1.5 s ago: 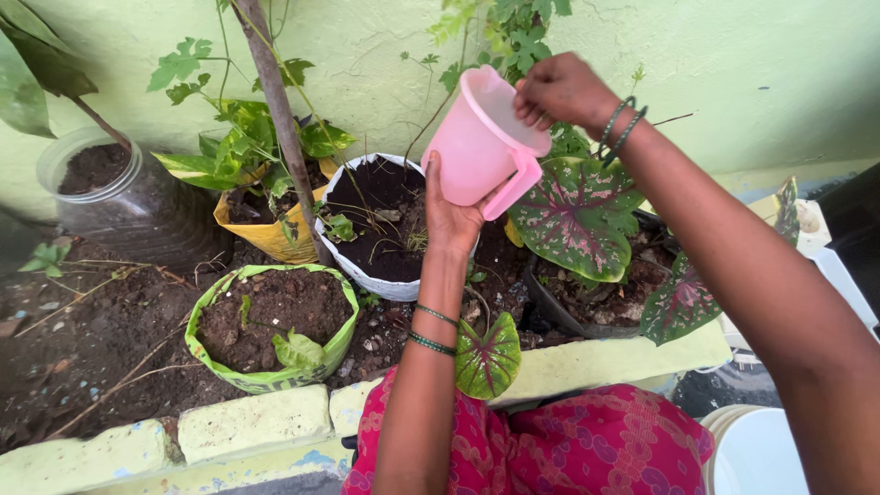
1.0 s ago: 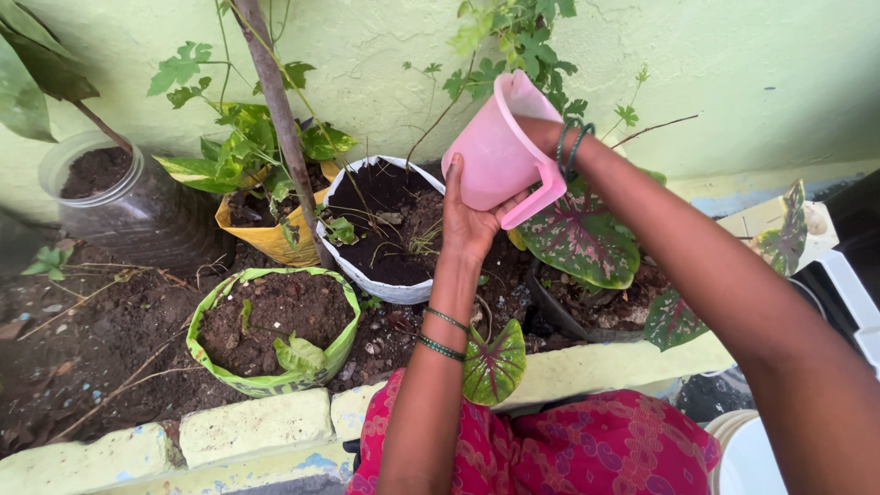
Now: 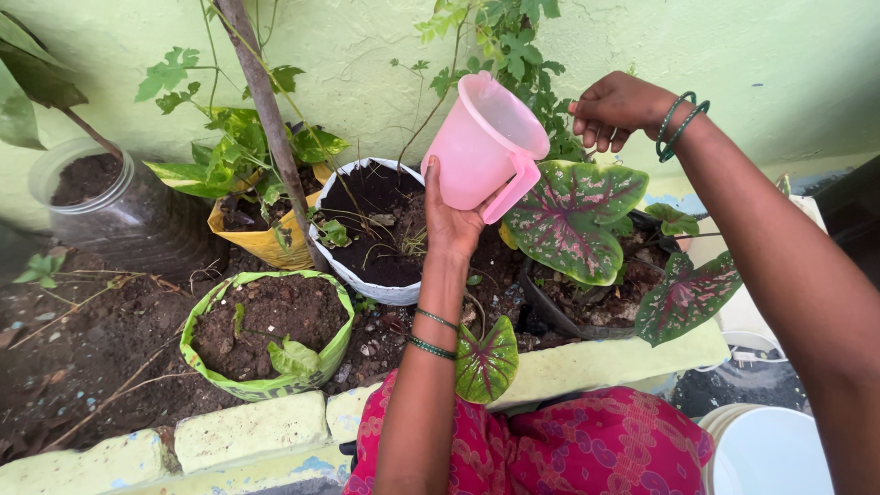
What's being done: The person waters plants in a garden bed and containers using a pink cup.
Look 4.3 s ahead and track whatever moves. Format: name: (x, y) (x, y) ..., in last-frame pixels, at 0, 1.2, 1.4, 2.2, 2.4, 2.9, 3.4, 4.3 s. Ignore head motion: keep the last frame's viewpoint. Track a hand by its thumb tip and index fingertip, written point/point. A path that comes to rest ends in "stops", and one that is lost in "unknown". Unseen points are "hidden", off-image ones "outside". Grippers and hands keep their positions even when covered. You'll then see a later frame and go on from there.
left hand: (431, 161)/(455, 151) (448, 163)/(485, 159) (446, 161)/(481, 157) (438, 166)/(464, 158) (440, 165)/(468, 158) (440, 171)/(465, 162) (443, 166)/(471, 161) (447, 165)/(481, 160)
right hand: (570, 104)/(581, 133) (490, 152)/(486, 154) (510, 123)/(505, 137) (539, 77)/(539, 85) (529, 163)/(526, 156) (542, 221)/(533, 217) (494, 166)/(488, 158) (546, 67)/(558, 94)

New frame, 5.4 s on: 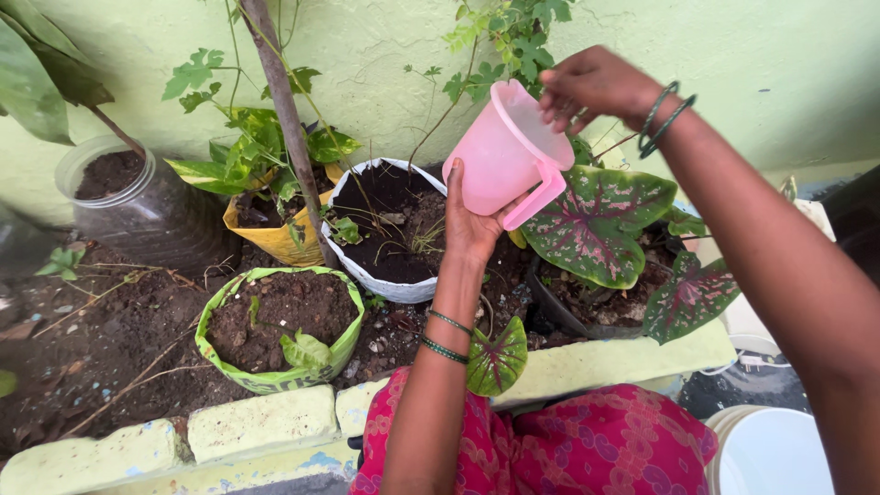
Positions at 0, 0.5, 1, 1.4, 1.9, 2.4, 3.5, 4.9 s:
pink plastic cup: (507, 151) (481, 161) (460, 169) (427, 177) (393, 199) (386, 208) (387, 204) (379, 200)
left hand: (454, 162)/(487, 158) (426, 178)/(457, 164) (402, 185)/(433, 166) (376, 191)/(409, 171) (329, 221)/(370, 190) (323, 226)/(361, 192) (323, 235)/(367, 210) (309, 238)/(355, 212)
right hand: (545, 77)/(547, 106) (515, 287)/(522, 276) (491, 320)/(492, 303) (410, 189)/(423, 164) (374, 214)/(410, 212) (399, 150)/(402, 177) (422, 155)/(408, 148) (431, 143)/(410, 137)

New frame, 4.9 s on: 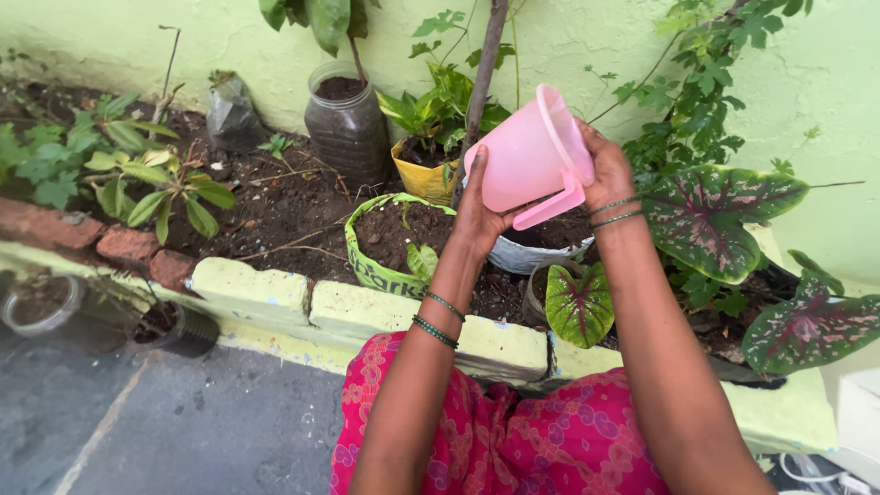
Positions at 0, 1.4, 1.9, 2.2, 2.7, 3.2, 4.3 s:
pink plastic cup: (529, 155) (528, 161) (529, 163) (529, 164) (529, 165) (525, 166) (505, 162)
left hand: (480, 150)/(510, 155) (481, 151)/(511, 157) (484, 150)/(513, 157) (485, 152)/(510, 157) (485, 152)/(512, 160) (481, 152)/(507, 160) (462, 148)/(488, 159)
right hand: (586, 128)/(569, 119) (583, 138)/(571, 135) (593, 144)/(571, 137) (592, 146)/(570, 139) (593, 148)/(572, 142) (582, 148)/(565, 144) (558, 142)/(540, 137)

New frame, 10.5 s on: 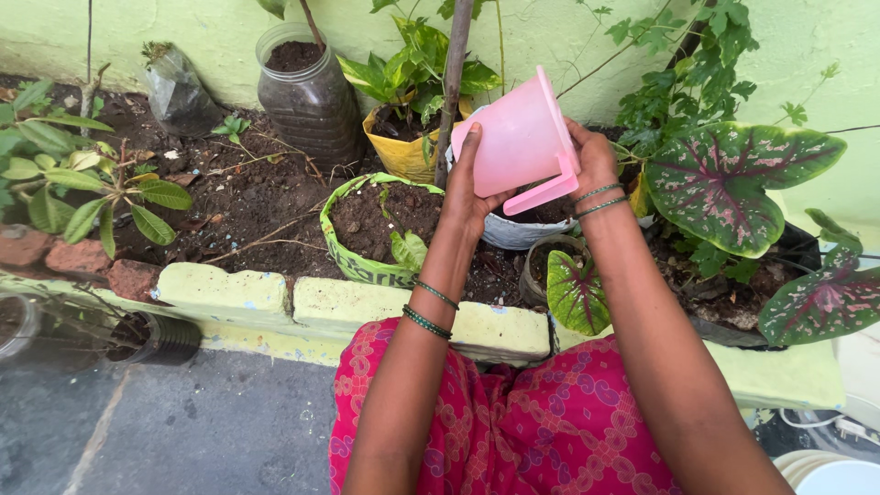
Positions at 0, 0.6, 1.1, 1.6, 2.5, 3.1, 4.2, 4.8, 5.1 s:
pink plastic cup: (518, 139) (508, 139) (497, 139) (492, 134) (483, 118) (482, 105) (485, 112) stops
left hand: (473, 128)/(497, 138) (463, 129)/(487, 141) (452, 129)/(477, 139) (444, 126)/(471, 135) (431, 118)/(463, 127) (430, 99)/(459, 108) (441, 106)/(463, 113) (439, 106)/(458, 116) (438, 106)/(456, 115)
right hand: (572, 123)/(557, 118) (560, 121)/(545, 120) (553, 122)/(538, 118) (549, 113)/(537, 113) (542, 91)/(527, 89) (535, 79)/(522, 76) (550, 93)/(531, 91) (547, 96)/(522, 93) (544, 98)/(519, 95)

